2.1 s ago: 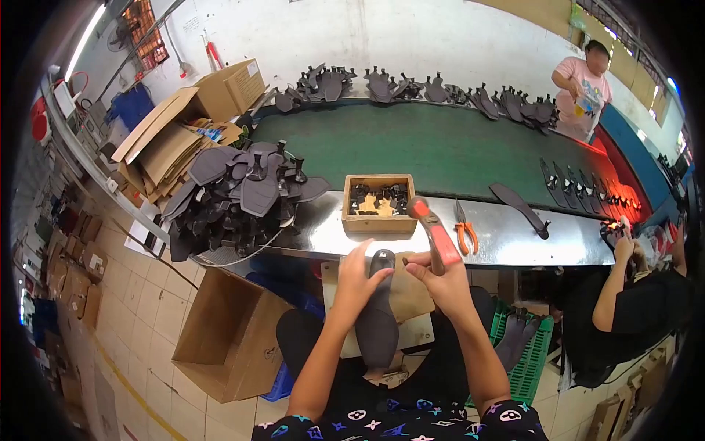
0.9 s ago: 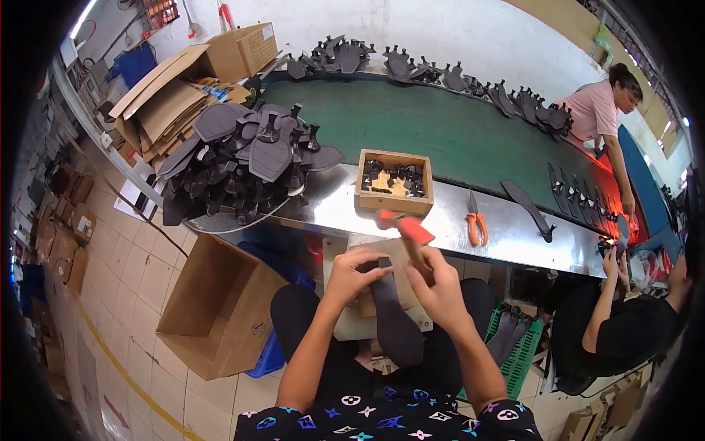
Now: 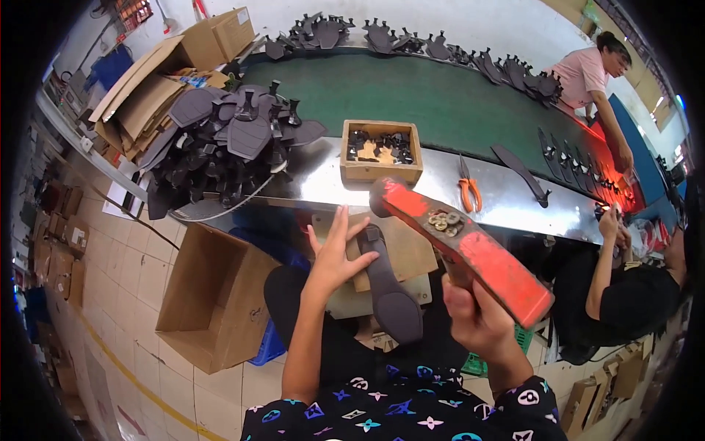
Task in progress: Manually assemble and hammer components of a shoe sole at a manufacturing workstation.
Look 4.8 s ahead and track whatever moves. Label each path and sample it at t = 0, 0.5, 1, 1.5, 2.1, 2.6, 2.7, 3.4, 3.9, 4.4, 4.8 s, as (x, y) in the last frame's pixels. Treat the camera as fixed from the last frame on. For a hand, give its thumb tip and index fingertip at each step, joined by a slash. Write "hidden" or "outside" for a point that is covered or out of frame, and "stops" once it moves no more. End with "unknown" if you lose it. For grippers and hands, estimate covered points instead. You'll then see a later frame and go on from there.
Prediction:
red-headed hammer with wooden handle: (460, 248) (389, 231) (414, 249) stops
black heeled shoe sole: (389, 287) (393, 350) (450, 361) (479, 373) (476, 370) (457, 376) (458, 379) (474, 369) (518, 317) (524, 312) (524, 312)
black heeled shoe sole: hidden hidden hidden (531, 185) (531, 185) (531, 185) (531, 185) (531, 185) (531, 185) (539, 181) (393, 346)
small black heel tip: (372, 234) (387, 306) (443, 313) (468, 341) (459, 351) (441, 351) (443, 354) hidden hidden hidden hidden
left hand: (374, 257)/(345, 209) (390, 317)/(397, 307) (444, 326)/(449, 340) (464, 355)/(469, 366) (454, 372)/(467, 360) (435, 357)/(442, 368) (436, 366)/(438, 379) (446, 360)/(454, 344) (492, 345)/(512, 291) (459, 300)/(471, 263) (414, 250)/(414, 222)
right hand: (436, 295)/(440, 251) (411, 258)/(404, 232) (465, 302)/(424, 312) (498, 325)/(455, 347) (472, 356)/(446, 338) (450, 351)/(422, 343) (470, 354)/(427, 341) (455, 358)/(435, 323) (517, 317)/(518, 310) (546, 193)/(550, 196) (494, 333)/(452, 296)

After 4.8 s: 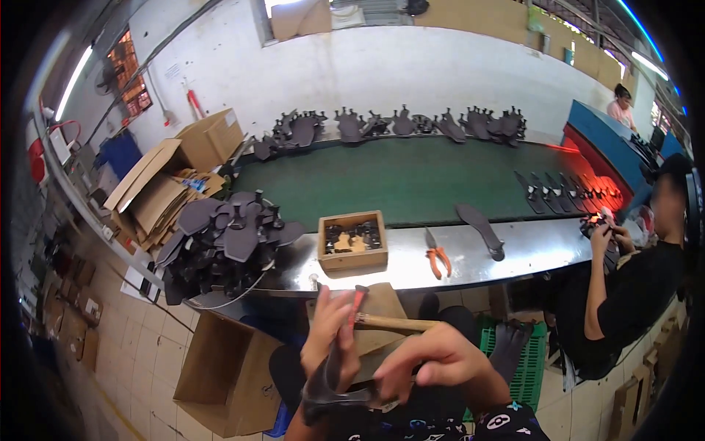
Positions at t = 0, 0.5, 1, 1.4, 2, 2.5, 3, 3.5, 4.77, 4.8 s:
red-headed hammer with wooden handle: (380, 322) (455, 317) (504, 327) (472, 316) (454, 312) (463, 302) (477, 277) (388, 265) (371, 296) (371, 298)
black heeled shoe sole: (331, 391) (363, 339) (365, 337) (365, 337) (365, 337) (365, 337) (365, 337) (365, 342) (378, 349) (379, 350)
small black heel tip: hidden hidden hidden hidden hidden hidden (406, 312) (365, 292) (357, 305) (358, 306)
left hand: (355, 322)/(342, 302) (349, 330)/(331, 312) (323, 240)/(323, 237) (324, 241)/(330, 232) (331, 239)/(337, 235) (332, 237)/(331, 235) (390, 321)/(398, 309) (349, 296)/(339, 288) (359, 316)/(355, 305) (359, 317)/(355, 306)
right hand: (414, 378)/(378, 353) (454, 334)/(466, 334) (484, 336)/(478, 344) (455, 320)/(451, 326) (441, 320)/(440, 324) (447, 311)/(442, 314) (419, 314)/(413, 306) (373, 299)/(371, 288) (384, 332)/(381, 306) (387, 336)/(384, 305)

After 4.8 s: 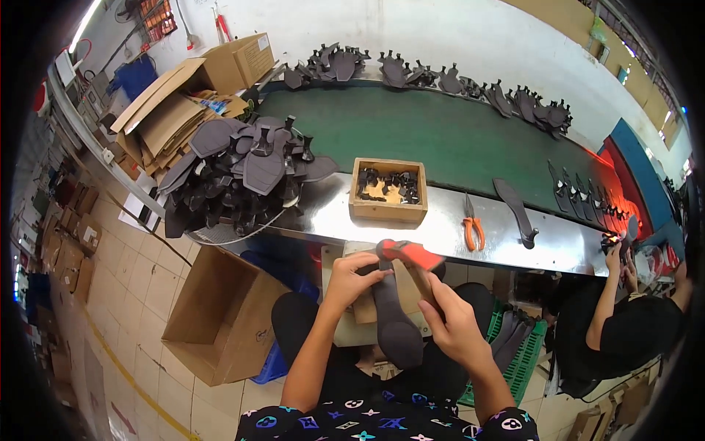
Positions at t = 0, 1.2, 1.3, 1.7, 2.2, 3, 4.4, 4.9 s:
red-headed hammer with wooden handle: (413, 261) (412, 254) (393, 269) (393, 296) stops
black heeled shoe sole: (394, 314) (407, 362) (404, 387) (405, 409) (411, 413) (413, 414) (513, 344) (513, 344)
black heeled shoe sole: hidden hidden hidden hidden hidden hidden (519, 205) (332, 323)
small black heel tip: (384, 263) (400, 314) (408, 338) (418, 360) (428, 368) (426, 376) hidden hidden
left hand: (384, 275)/(381, 263) (396, 327)/(392, 322) (403, 356)/(397, 355) (414, 375)/(424, 385) (422, 388)/(431, 402) (419, 395)/(426, 409) (425, 324)/(429, 294) (371, 325)/(288, 266)
right hand: (421, 306)/(426, 271) (436, 283)/(431, 253) (426, 290)/(412, 268) (431, 350)/(392, 356) (450, 351)/(415, 376) (448, 366)/(413, 376) (541, 211)/(544, 221) (410, 311)/(425, 272)

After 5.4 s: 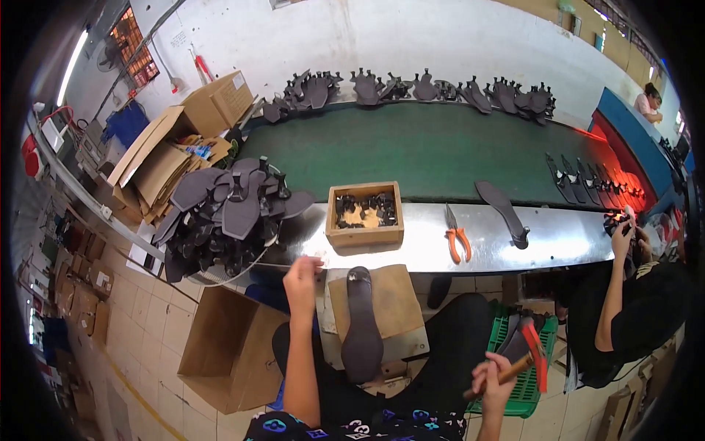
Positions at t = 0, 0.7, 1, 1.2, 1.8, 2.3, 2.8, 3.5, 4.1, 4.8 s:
red-headed hammer with wooden handle: (527, 358) (408, 307) (416, 320) (480, 339) (509, 327) (471, 326) (405, 267) (351, 276) (384, 266) (371, 304)
black heeled shoe sole: (361, 325) (363, 346) (360, 346) (367, 346) (368, 331) (368, 331) (369, 342) (375, 348) stops
small black heel tip: hidden hidden hidden hidden (377, 224) (399, 346) (374, 299) (364, 295) (358, 293) hidden
left hand: (308, 256)/(319, 261) (342, 294)/(338, 281) (348, 292)/(344, 286) (355, 283)/(347, 275) (377, 223)/(376, 220) (384, 352)/(397, 350) (359, 295)/(346, 279) (361, 297)/(352, 285) (360, 300)/(354, 288) (370, 315)/(330, 273)
right hand: (491, 363)/(488, 354) (392, 320)/(394, 308) (408, 328)/(415, 316) (448, 338)/(446, 331) (475, 335)/(471, 315) (401, 357)/(396, 336) (380, 307)/(379, 302) (363, 293)/(358, 283) (379, 305)/(380, 287) (389, 331)/(380, 300)

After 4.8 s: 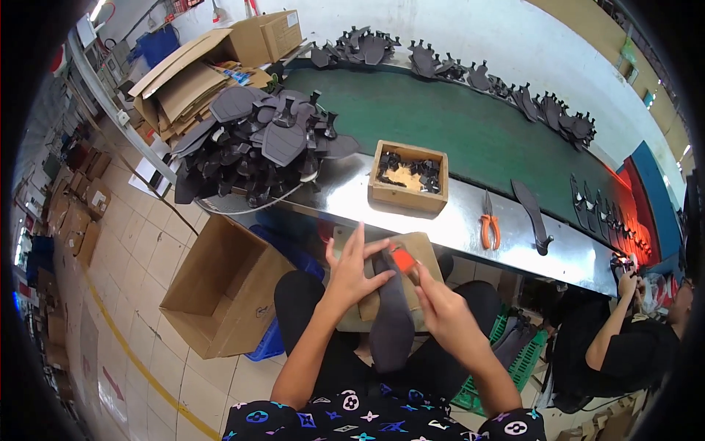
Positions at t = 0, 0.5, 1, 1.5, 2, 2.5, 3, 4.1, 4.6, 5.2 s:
red-headed hammer with wooden handle: (407, 266) (448, 254) (410, 286) stops
black heeled shoe sole: (391, 316) (393, 315) (397, 395) (384, 420) (383, 421) (407, 408) (405, 416) (407, 406) (379, 366) (197, 109)
small black heel tip: hidden hidden (417, 350) (441, 398) (435, 392) (428, 385) (422, 377) hidden (371, 308) hidden
left hand: (392, 278)/(361, 225) (382, 269)/(382, 257) (413, 367)/(427, 376) (422, 410)/(429, 420) (415, 410)/(424, 404) (421, 385)/(425, 376) (409, 400)/(422, 399) (406, 380)/(412, 379) (370, 321)/(376, 302) (177, 123)/(172, 116)
right hand: (419, 298)/(420, 262) (452, 282)/(450, 275) (416, 316)/(409, 292) (438, 405)/(427, 386) (440, 414)/(415, 385) (425, 371)/(406, 362) (441, 374)/(402, 373) (407, 367)/(394, 366) (430, 358)/(395, 331) (531, 275)/(538, 270)

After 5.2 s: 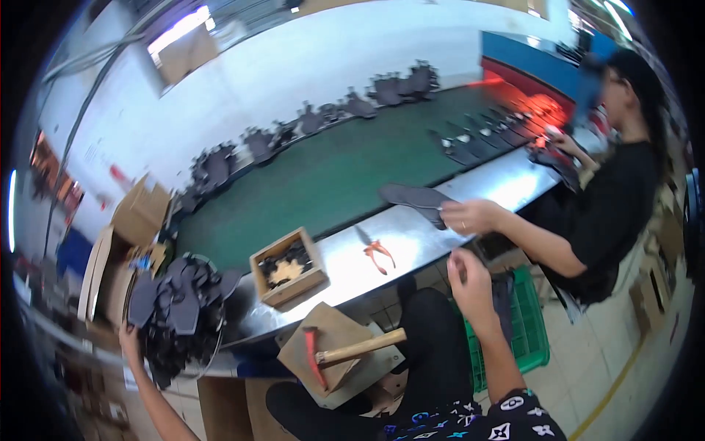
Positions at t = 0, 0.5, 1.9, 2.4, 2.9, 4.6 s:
red-headed hammer with wooden handle: (339, 354) (339, 354) (475, 310) (405, 286) (400, 337) (323, 326)
black heeled shoe sole: (419, 197) (435, 215) (331, 364) (331, 364) (331, 364) (364, 377)
small black heel tip: hidden hidden hidden (305, 301) (338, 399) hidden
left hand: (134, 322)/(128, 318) (147, 320)/(121, 302) (314, 255)/(314, 254) (298, 307)/(294, 295) (331, 413)/(331, 409) (328, 340)/(320, 330)
right hand: (452, 264)/(456, 254) (398, 188)/(403, 197) (456, 334)/(460, 344) (368, 334)/(362, 318) (343, 406)/(330, 390) (333, 337)/(325, 326)

